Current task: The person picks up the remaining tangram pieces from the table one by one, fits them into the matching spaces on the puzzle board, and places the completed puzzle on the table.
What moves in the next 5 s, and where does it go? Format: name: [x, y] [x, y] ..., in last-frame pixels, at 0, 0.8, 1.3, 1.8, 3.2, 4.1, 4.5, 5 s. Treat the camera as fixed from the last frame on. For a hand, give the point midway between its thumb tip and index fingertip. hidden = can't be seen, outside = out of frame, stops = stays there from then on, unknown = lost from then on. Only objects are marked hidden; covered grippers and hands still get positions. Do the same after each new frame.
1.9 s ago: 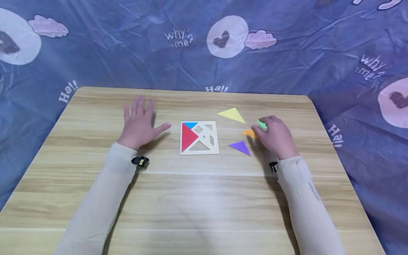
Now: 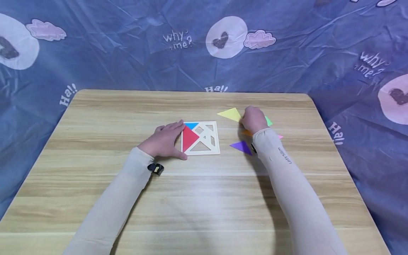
large yellow triangle piece: [232, 114] [233, 113] [229, 113] [227, 111] [221, 123] [203, 143] [202, 147] [203, 149]
right hand: [249, 123] [247, 126] [244, 123] [243, 120] [237, 127] [221, 145] [220, 149] [220, 152]

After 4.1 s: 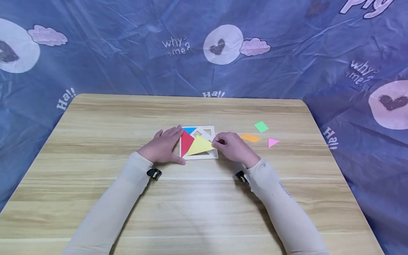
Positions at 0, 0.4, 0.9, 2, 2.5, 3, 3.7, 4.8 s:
right hand: [218, 147] [216, 151] [216, 155] [215, 155] [214, 159] [215, 159] [239, 134] [261, 126]

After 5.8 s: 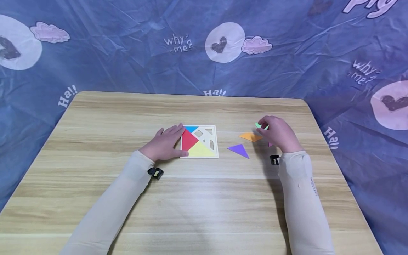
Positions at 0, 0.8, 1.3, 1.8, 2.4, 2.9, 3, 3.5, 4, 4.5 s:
orange parallelogram piece: [251, 137] [249, 136] [247, 136] [246, 136] [246, 131] [246, 127] [246, 126] [238, 125] [226, 131] [216, 137]
right hand: [263, 128] [258, 136] [256, 137] [256, 138] [257, 132] [256, 128] [256, 127] [248, 126] [235, 132] [224, 138]

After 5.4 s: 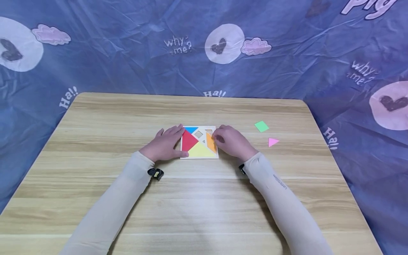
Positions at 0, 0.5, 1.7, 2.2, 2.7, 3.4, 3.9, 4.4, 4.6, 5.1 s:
green square piece: [262, 127] [262, 127] hidden [261, 127] [257, 128] [251, 129] [251, 130] [249, 132] [247, 133] [246, 133]
right hand: [218, 142] [218, 148] [245, 129] [268, 130] [264, 131] [260, 129] [260, 133] [258, 135] [257, 135] [255, 136]

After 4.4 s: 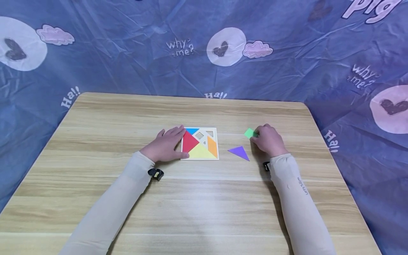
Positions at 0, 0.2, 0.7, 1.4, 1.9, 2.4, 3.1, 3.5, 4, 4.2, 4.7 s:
green square piece: [250, 133] [248, 134] [247, 134] [243, 135] [241, 135] [240, 136] [236, 131] [235, 127] [227, 125] [222, 125] [206, 132]
right hand: [259, 137] [257, 137] [256, 137] [252, 138] [250, 138] [251, 134] [247, 131] [245, 127] [238, 126] [231, 127] [216, 132]

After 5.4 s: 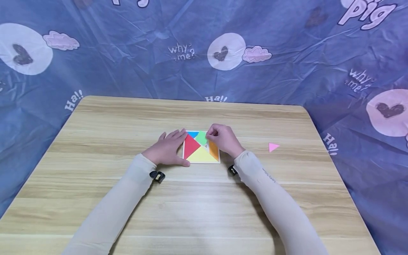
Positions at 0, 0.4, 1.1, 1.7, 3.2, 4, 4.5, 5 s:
right hand: [211, 137] [210, 138] [210, 149] [207, 151] [250, 129] [271, 142] [282, 153] [279, 150]

